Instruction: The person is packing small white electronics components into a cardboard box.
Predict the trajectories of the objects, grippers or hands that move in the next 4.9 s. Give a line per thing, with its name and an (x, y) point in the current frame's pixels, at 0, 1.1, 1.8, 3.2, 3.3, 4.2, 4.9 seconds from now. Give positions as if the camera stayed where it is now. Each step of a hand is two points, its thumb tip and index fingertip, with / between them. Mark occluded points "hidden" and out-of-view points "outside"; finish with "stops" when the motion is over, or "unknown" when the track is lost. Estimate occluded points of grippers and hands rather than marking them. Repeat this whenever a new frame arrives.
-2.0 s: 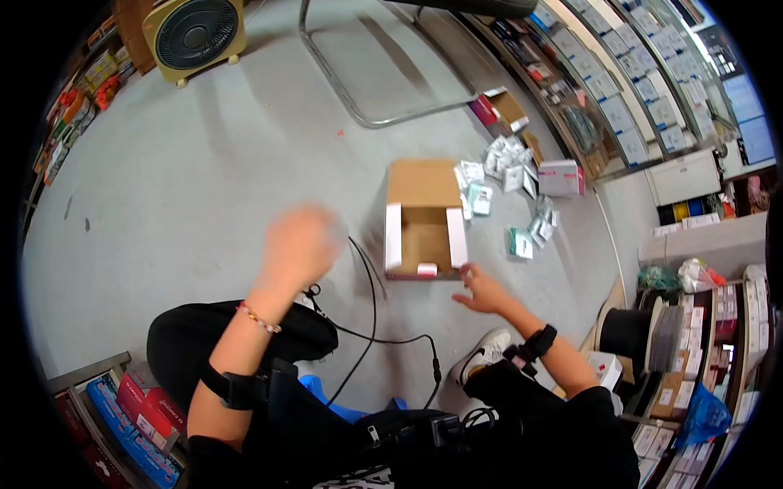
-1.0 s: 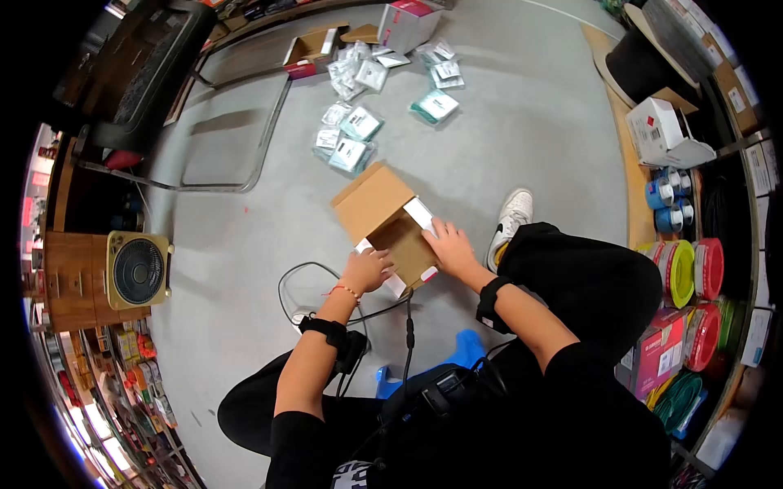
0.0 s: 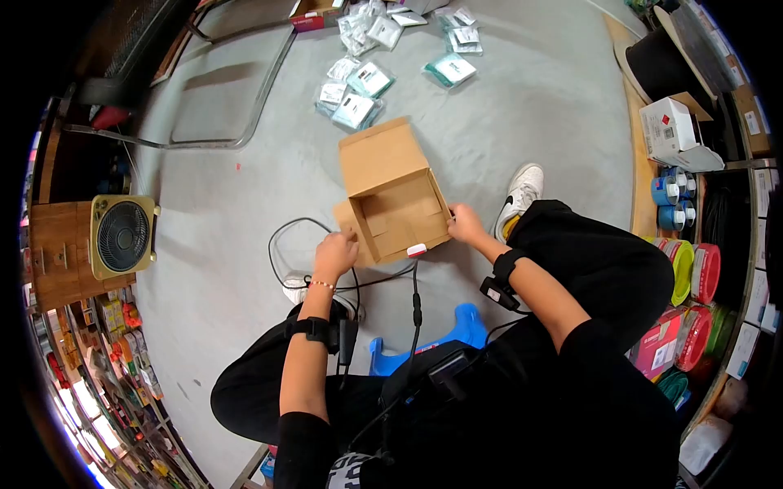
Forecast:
open brown cardboard box: (394, 205) (398, 203) (366, 189) stops
blue plastic stool: (428, 345) (428, 345) (416, 359) (411, 265) stops
left hand: (354, 245)/(352, 236) (361, 235)/(356, 230) (329, 211)/(325, 209) (129, 152)/(134, 158) (42, 170)/(56, 163) (148, 179)/(156, 175) (188, 141)/(195, 140)
right hand: (450, 220)/(449, 215) (450, 221)/(461, 212) (429, 342)/(433, 346) (374, 2)/(372, 2) outside (457, 80)/(463, 89) (445, 83)/(459, 54)

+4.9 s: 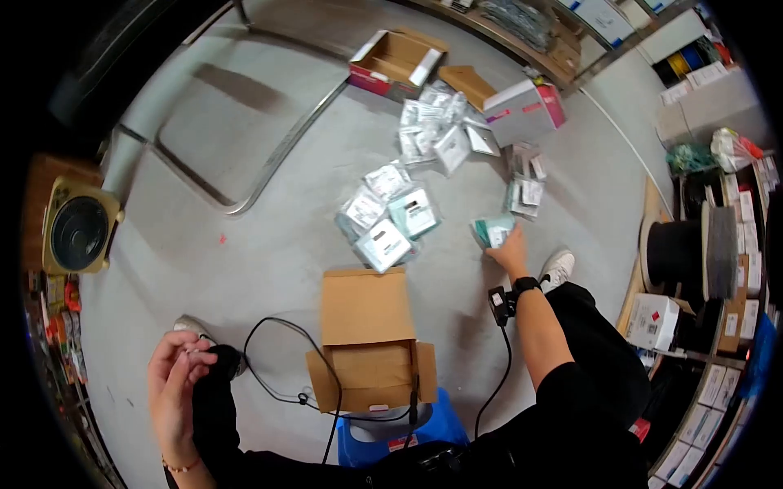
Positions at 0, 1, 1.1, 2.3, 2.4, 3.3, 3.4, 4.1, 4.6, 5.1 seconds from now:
open brown cardboard box: (369, 358) (369, 358) (369, 358) (404, 391) (404, 390) (413, 390) (413, 388) (442, 329) (411, 332) (377, 360)
stack of teal-and-white component packets: (494, 232) (260, 448) (244, 467) outside (230, 471) (244, 485) (242, 484) (248, 469) (245, 457) (317, 455)
left hand: (184, 350)/(192, 337) (299, 481)/(275, 427) outside/(260, 451) outside/(228, 466) (213, 488)/(219, 435) outside/(233, 446) outside/(234, 445) (230, 482)/(240, 425) (232, 466)/(246, 419) (312, 457)/(319, 434)
right hand: (489, 250)/(517, 222) (316, 485)/(317, 415) (367, 464)/(343, 415) (384, 411)/(379, 401) (390, 409)/(385, 399) (405, 409)/(399, 398) (409, 407)/(401, 396) (493, 357)/(504, 336) (455, 354)/(460, 347) (410, 379)/(402, 358)

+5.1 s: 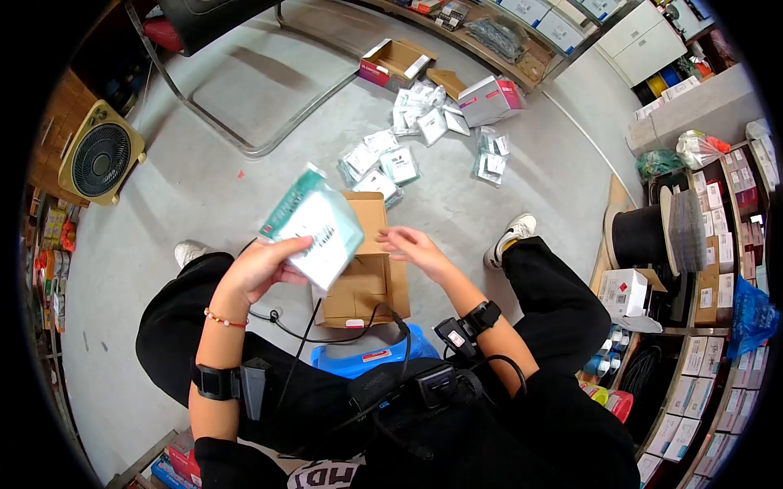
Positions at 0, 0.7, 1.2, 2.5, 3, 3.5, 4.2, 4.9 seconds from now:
stack of teal-and-white component packets: (314, 229) (441, 238) (443, 185) hidden (454, 165) stops
clear bag with white switch component: (377, 186) (377, 186) (377, 186) (386, 209) (364, 196) (349, 201) (362, 204) (361, 208)
left hand: (308, 235)/(314, 241) (287, 207)/(301, 209) (293, 201)/(288, 194) (363, 224)/(360, 210) (357, 210)/(360, 210) (345, 213)/(346, 208) (354, 219)/(355, 222) (358, 220)/(357, 216)
right hand: (389, 235)/(384, 233) (445, 239)/(446, 241) (443, 191)/(445, 198) (430, 163)/(407, 146) (401, 150)/(391, 146) (371, 180)/(372, 167) (381, 191)/(384, 178) (383, 194)/(387, 180)

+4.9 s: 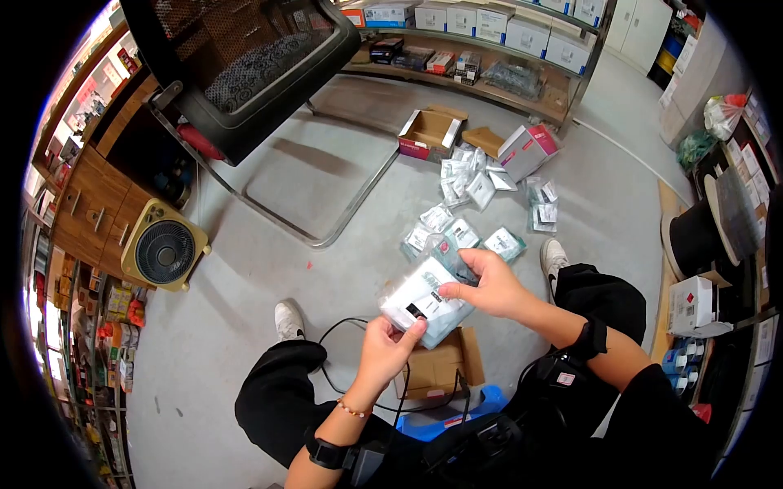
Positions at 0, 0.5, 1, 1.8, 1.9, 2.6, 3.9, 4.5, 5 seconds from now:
clear bag with white switch component: (427, 296) (429, 295) (430, 295) (420, 273) (408, 272) (412, 271) (399, 279) (438, 288) (429, 315)
left hand: (424, 321)/(423, 314) (421, 320)/(420, 310) (425, 323)/(422, 309) (424, 307)/(409, 282) (420, 302)/(402, 276) (398, 285)/(406, 275) (405, 306)/(391, 280) (423, 314)/(387, 269) (401, 310)/(400, 308)
right hand: (443, 293)/(445, 278) (443, 295)/(445, 277) (447, 292)/(447, 275) (457, 254)/(439, 235) (451, 264)/(433, 242) (432, 309)/(429, 262) (445, 294)/(438, 256) (455, 279)/(459, 274) (444, 303)/(452, 299)

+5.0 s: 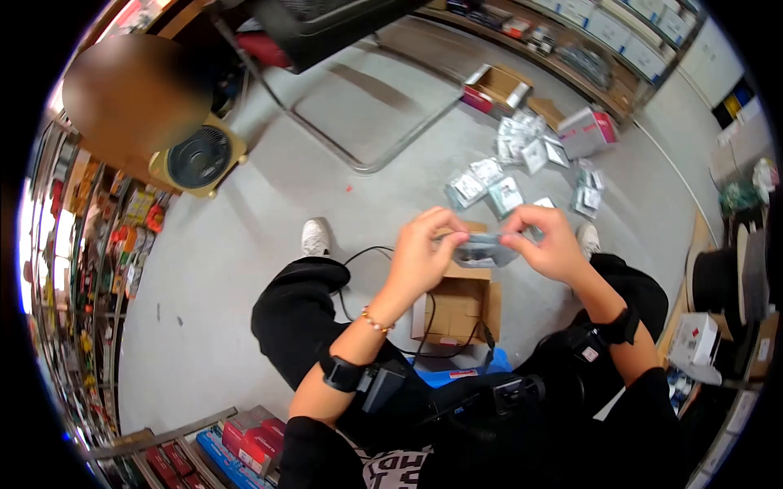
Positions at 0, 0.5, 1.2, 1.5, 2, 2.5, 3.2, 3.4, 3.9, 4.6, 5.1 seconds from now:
clear bag with white switch component: (485, 249) (470, 268) (491, 239) (500, 243) (485, 247) (509, 254) (500, 251) (499, 252) (496, 252) (494, 250) (503, 273)
left hand: (461, 237)/(460, 235) (452, 245)/(445, 236) (507, 278)/(480, 220) (510, 261)/(496, 223) (482, 265)/(479, 246) (504, 273)/(495, 245) (496, 265)/(493, 241) (494, 266)/(492, 241) (482, 258)/(482, 239) (468, 253)/(474, 235) (470, 262)/(453, 204)
right hand: (506, 239)/(514, 237) (490, 259)/(499, 263) (513, 223)/(510, 229) (517, 229)/(514, 233) (522, 228)/(514, 219) (542, 226)/(539, 245) (544, 226)/(541, 246) (543, 229)/(539, 246) (539, 227)/(521, 239) (533, 234)/(532, 245) (512, 271)/(524, 267)

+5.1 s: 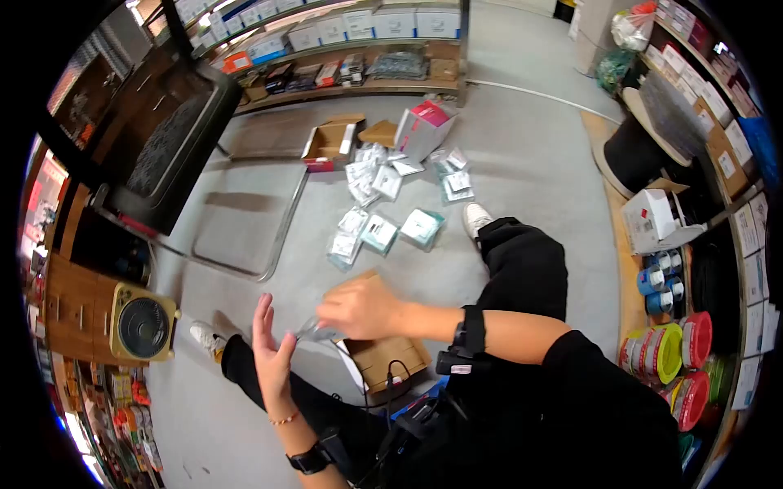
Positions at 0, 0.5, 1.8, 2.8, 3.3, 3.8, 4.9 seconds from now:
left hand: (296, 333)/(269, 298) (310, 323)/(306, 321) (277, 324)/(280, 327) (256, 316)/(272, 326) (258, 308)/(267, 314) (293, 313)/(290, 312) (298, 304)/(294, 286)
right hand: (323, 324)/(335, 315) (330, 315)/(339, 301) (348, 281)/(345, 273) (325, 341)/(317, 312) (320, 349)/(312, 313) (326, 352)/(317, 320) (336, 367)/(313, 320)

